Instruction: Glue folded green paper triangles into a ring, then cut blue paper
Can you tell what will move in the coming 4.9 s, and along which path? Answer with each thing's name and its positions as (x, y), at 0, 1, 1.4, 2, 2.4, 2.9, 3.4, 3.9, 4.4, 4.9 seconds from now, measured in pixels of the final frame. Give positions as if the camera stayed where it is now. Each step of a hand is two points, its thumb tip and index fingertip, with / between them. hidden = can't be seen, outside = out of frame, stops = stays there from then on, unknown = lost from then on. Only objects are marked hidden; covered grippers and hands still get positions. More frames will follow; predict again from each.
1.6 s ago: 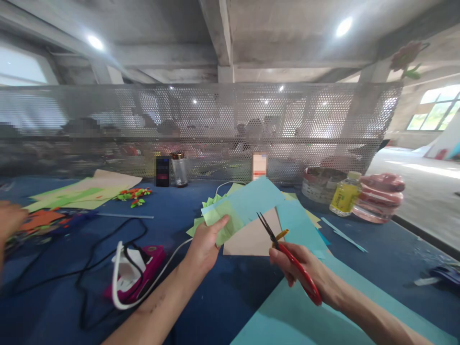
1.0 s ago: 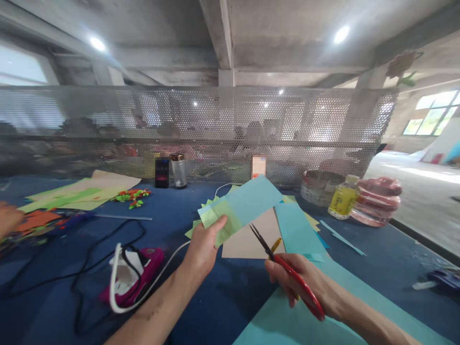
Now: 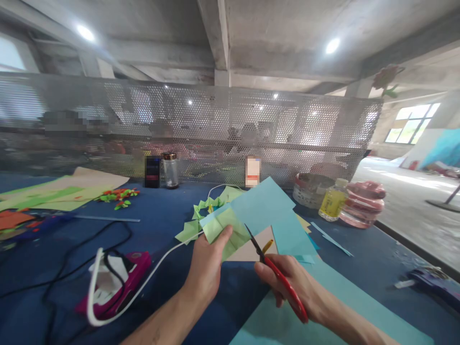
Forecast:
creased green paper square: (226, 231) (226, 232) (225, 231) (225, 232) (227, 234) (228, 235) (231, 238) (231, 239) (230, 240) (235, 245)
light blue paper sheet: (261, 204) (263, 205) (262, 204) (262, 205) (264, 207) (266, 208) (270, 211) (270, 211) (267, 212) (270, 220)
left hand: (236, 223)/(230, 216) (237, 223)/(230, 216) (237, 223)/(231, 216) (236, 223)/(230, 216) (237, 224)/(232, 219) (238, 226)/(234, 220) (242, 228)/(239, 222) (241, 229)/(240, 224) (242, 229)/(240, 223) (246, 233)/(243, 223)

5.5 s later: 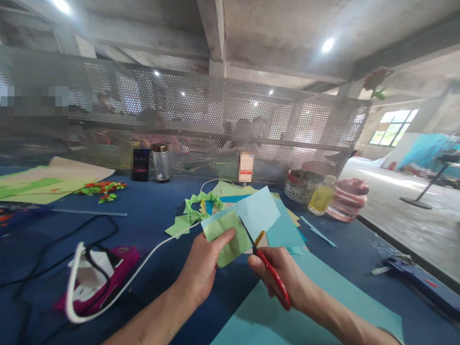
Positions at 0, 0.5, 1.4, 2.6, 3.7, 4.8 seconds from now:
red and yellow scissors: (263, 260) (266, 260) (268, 260) (268, 260) (276, 254) (280, 271)
creased green paper square: (228, 238) (232, 241) (237, 245) (238, 250) (218, 227) (219, 233)
light blue paper sheet: (259, 212) (255, 214) (254, 218) (256, 224) (247, 246) (251, 225)
light blue paper square: hidden hidden hidden hidden (201, 211) (210, 215)
left hand: (241, 226)/(237, 217) (245, 230)/(242, 222) (248, 235)/(245, 222) (253, 240)/(250, 229) (223, 218)/(219, 210) (232, 226)/(228, 219)
right hand: (244, 260)/(263, 277) (249, 259)/(267, 279) (251, 258)/(265, 279) (255, 253)/(264, 283) (273, 253)/(283, 263) (260, 214)/(259, 216)

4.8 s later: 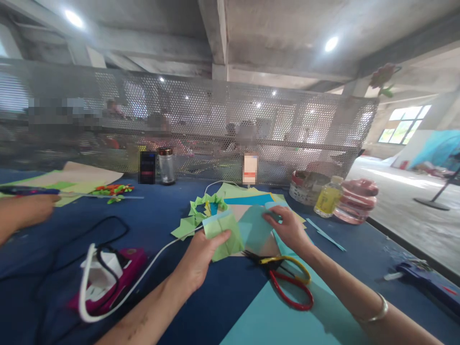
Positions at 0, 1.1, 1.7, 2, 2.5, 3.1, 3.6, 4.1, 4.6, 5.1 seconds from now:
creased green paper square: (224, 236) (232, 237) (218, 234) (208, 253) (209, 267) stops
light blue paper sheet: (255, 228) (255, 227) (260, 217) (258, 218) (256, 222) (248, 230) stops
left hand: (236, 229)/(233, 221) (237, 230)/(235, 224) (216, 231)/(215, 216) (201, 245)/(209, 227) (213, 229)/(213, 221) (231, 226)/(225, 231) (231, 228)/(223, 229) (233, 228)/(232, 229) (235, 226)/(234, 231) (236, 227)/(235, 231)
right hand: (264, 216)/(263, 219) (254, 227)/(250, 225) (261, 220)/(263, 223) (261, 222)/(261, 222) (258, 225)/(257, 223) (254, 227)/(250, 232) (252, 227)/(253, 237) stops

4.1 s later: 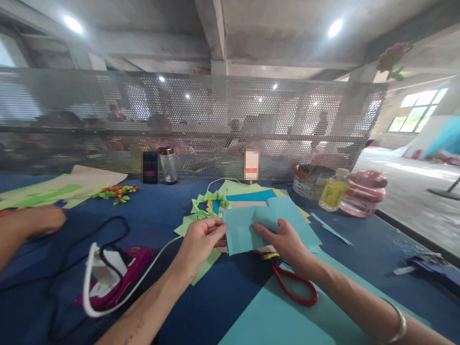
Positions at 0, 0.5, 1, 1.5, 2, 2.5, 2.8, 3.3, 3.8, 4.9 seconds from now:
red and yellow scissors: (286, 276) (286, 276) (286, 276) (286, 276) (286, 276) (286, 276) (276, 267) (260, 245) (258, 249) (255, 251)
light blue paper sheet: (249, 229) (249, 229) (249, 229) (247, 234) (244, 233) (230, 219) (225, 214) (212, 201) (222, 208) (227, 213)
left hand: (233, 224)/(233, 225) (234, 222)/(235, 227) (236, 223)/(236, 227) (243, 232)/(242, 232) (244, 233)/(244, 228) (230, 222)/(228, 220) (225, 217)/(223, 215) (214, 206)/(211, 206) (223, 213)/(222, 209) (228, 217)/(228, 211)
right hand: (253, 223)/(258, 233) (253, 222)/(255, 232) (253, 224)/(257, 233) (250, 227)/(253, 238) (257, 218)/(259, 223) (296, 261)/(281, 256) (290, 269)/(271, 251) (256, 248)/(257, 246) (256, 247)/(262, 256) (253, 251)/(261, 261)

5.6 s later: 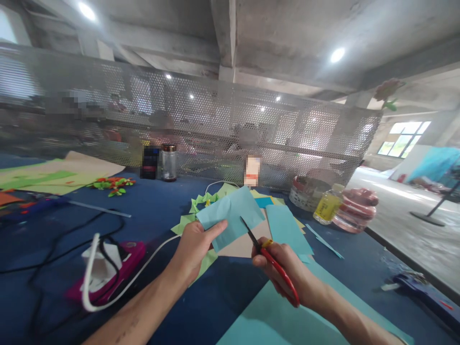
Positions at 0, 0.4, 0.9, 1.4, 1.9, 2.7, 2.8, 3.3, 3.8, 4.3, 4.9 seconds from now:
light blue paper sheet: (231, 218) (231, 217) (235, 223) (237, 225) (237, 225) (238, 231) (238, 231) (237, 232) (238, 235) (239, 237) (239, 239)
left hand: (234, 220)/(232, 214) (234, 220)/(233, 216) (236, 225)/(237, 219) (239, 228)/(238, 221) (239, 228)/(237, 220) (245, 234)/(246, 230) (245, 234)/(246, 230) (244, 235)/(244, 233) (245, 238)/(246, 237) (246, 240)/(249, 237) (247, 240)/(249, 238)
right hand: (250, 252)/(258, 265) (253, 257)/(262, 268) (256, 258)/(261, 267) (252, 256)/(260, 266) (253, 258)/(261, 266) (256, 256)/(265, 268) (255, 255)/(264, 267) (258, 260)/(261, 268) stops

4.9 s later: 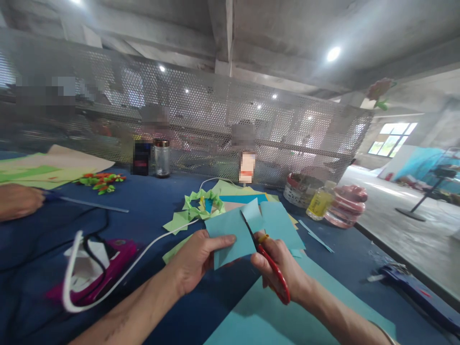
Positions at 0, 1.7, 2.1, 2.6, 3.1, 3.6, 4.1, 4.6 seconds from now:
red and yellow scissors: (263, 253) hidden (266, 253) (266, 252) (267, 246) (282, 231) (292, 226) (291, 228)
light blue paper sheet: (232, 235) (234, 241) (234, 242) (235, 245) (235, 245) (254, 226) (267, 219) (267, 219)
small light blue paper offcut: hidden (250, 219) (251, 220) (255, 221) (251, 241) (245, 264) (243, 262) (180, 207)
left hand: (240, 236)/(243, 234) (246, 243)/(245, 239) (246, 243)/(245, 238) (248, 246)/(248, 243) (247, 246)/(249, 239) (245, 239)/(246, 236) (237, 261)/(234, 258) (177, 212)/(175, 216)

